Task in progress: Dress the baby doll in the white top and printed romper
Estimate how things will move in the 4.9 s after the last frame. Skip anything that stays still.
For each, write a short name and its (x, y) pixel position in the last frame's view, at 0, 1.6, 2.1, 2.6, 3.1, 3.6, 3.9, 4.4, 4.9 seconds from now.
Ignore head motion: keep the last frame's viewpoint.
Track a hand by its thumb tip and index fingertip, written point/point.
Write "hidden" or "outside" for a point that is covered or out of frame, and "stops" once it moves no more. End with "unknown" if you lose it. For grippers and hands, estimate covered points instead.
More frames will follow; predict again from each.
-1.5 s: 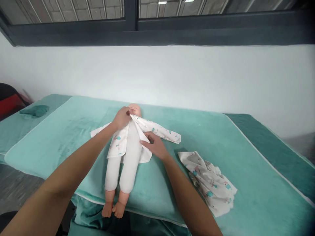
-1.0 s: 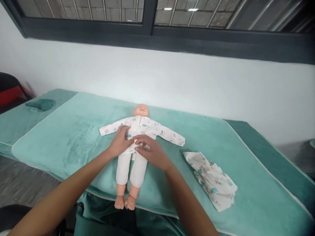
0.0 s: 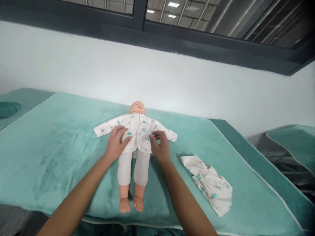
printed romper pants: (209, 183) (157, 126) (125, 158) (94, 180) (125, 165) (131, 170) (123, 187) (123, 194) (125, 199)
left hand: (130, 138)/(129, 131) (164, 180)/(158, 159) (104, 176)/(107, 146) (95, 179)/(109, 163) (121, 200)/(115, 189) (128, 219)/(122, 209) (121, 185)/(128, 161) (121, 217)/(129, 190) (125, 217)/(134, 190)
right hand: (149, 137)/(151, 134) (196, 107)/(179, 108) (137, 168)/(142, 152) (111, 192)/(97, 190) (123, 177)/(130, 175) (147, 159)/(140, 153) (134, 193)/(125, 182) (147, 160)/(132, 157) (145, 200)/(141, 189)

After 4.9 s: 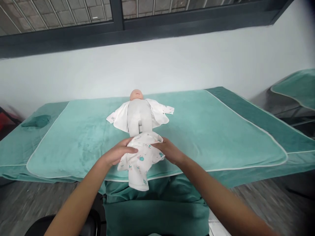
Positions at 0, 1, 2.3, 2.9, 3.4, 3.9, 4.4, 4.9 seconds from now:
printed romper pants: (141, 157) (145, 163) (139, 137) stops
left hand: (138, 150)/(142, 141) (149, 149)/(150, 148) (139, 120)/(140, 119) (135, 120)/(132, 115) unknown
right hand: (150, 144)/(147, 141) (156, 147)/(153, 146) (155, 119)/(152, 116) (157, 112)/(153, 102) unknown

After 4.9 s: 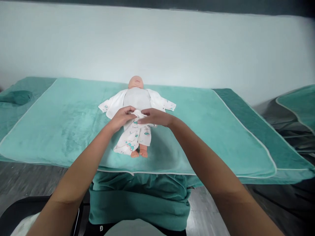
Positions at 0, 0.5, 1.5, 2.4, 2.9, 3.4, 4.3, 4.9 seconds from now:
baby doll: (137, 109) (137, 109) (137, 109) (137, 109) (134, 114) stops
printed romper pants: (134, 133) (133, 125) (131, 130) (133, 131) (137, 143) (136, 154) (132, 150) (128, 149)
left hand: (138, 116)/(138, 113) (133, 102)/(133, 103) (133, 104)/(132, 111) (129, 113)/(132, 115) (126, 141)/(128, 138) (121, 160)/(123, 154) (123, 148)/(123, 146) (120, 141)/(119, 141)
right hand: (138, 121)/(143, 120) (138, 112)/(139, 110) (129, 126)/(130, 124) (130, 125)/(132, 126) (133, 133)/(134, 134) (135, 139)/(136, 139) (133, 139)/(131, 141) (132, 152)/(134, 143)

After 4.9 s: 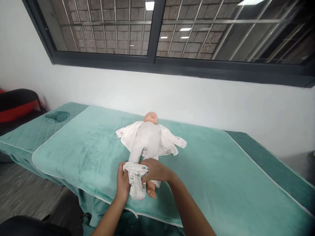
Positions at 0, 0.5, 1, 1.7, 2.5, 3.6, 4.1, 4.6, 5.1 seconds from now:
printed romper pants: (137, 178) (138, 179) (142, 183) (136, 168) (140, 164) (142, 165) (143, 165) (149, 159) (149, 160)
left hand: (132, 166)/(130, 167) (133, 184)/(130, 169) (135, 181)/(131, 169) (127, 158)/(124, 158) (131, 154)/(129, 158) (134, 143)/(134, 142) (135, 151)/(133, 152) (136, 150)/(136, 151) (138, 151)/(135, 152)
right hand: (141, 182)/(144, 173) (141, 167)/(140, 167) unknown

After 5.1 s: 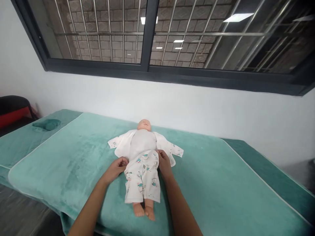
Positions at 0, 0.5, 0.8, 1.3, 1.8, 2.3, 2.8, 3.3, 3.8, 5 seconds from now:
printed romper pants: (143, 175) (141, 176) (134, 176) (135, 175) (138, 177) (136, 175) (138, 176) (139, 176) (138, 176) (140, 175)
left hand: (130, 166)/(127, 167) (129, 165)/(126, 167) (123, 158)/(119, 163) (122, 157)/(122, 161) (127, 173)/(129, 165) (127, 163)/(123, 158) (128, 147)/(128, 150) (132, 166)/(130, 165) (125, 161)/(126, 160) (136, 168)/(138, 163)
right hand: (157, 151)/(156, 155) (154, 154)/(154, 158) (152, 167)/(153, 164) (155, 158)/(155, 153) (153, 157)/(155, 151) (151, 158)/(151, 147) (153, 157)/(152, 148) (154, 156)/(154, 147) (154, 157)/(154, 148) (155, 168)/(153, 163)

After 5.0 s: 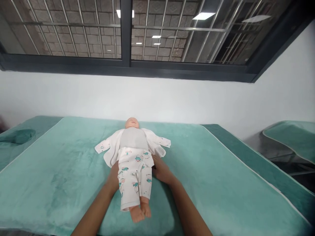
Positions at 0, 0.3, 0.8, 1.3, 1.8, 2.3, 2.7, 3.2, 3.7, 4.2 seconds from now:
printed romper pants: (135, 174) (135, 173) (135, 178) (135, 181) (134, 174) (134, 168) stops
left hand: (130, 168)/(131, 162) (129, 167)/(131, 162) (121, 165)/(123, 163) (122, 158)/(122, 157) (121, 147)/(119, 149) (122, 143)/(120, 148) (122, 148)/(124, 149) (121, 146)/(124, 146) (121, 144)/(125, 146) (121, 143)/(121, 143)
right hand: (148, 164)/(146, 160) (148, 165)/(143, 163) (152, 159)/(150, 160) (146, 162)/(149, 160) (146, 147)/(147, 148) (143, 139)/(146, 143) (145, 152)/(147, 151) (144, 148)/(149, 150) (140, 150)/(139, 150) (145, 145)/(144, 144)

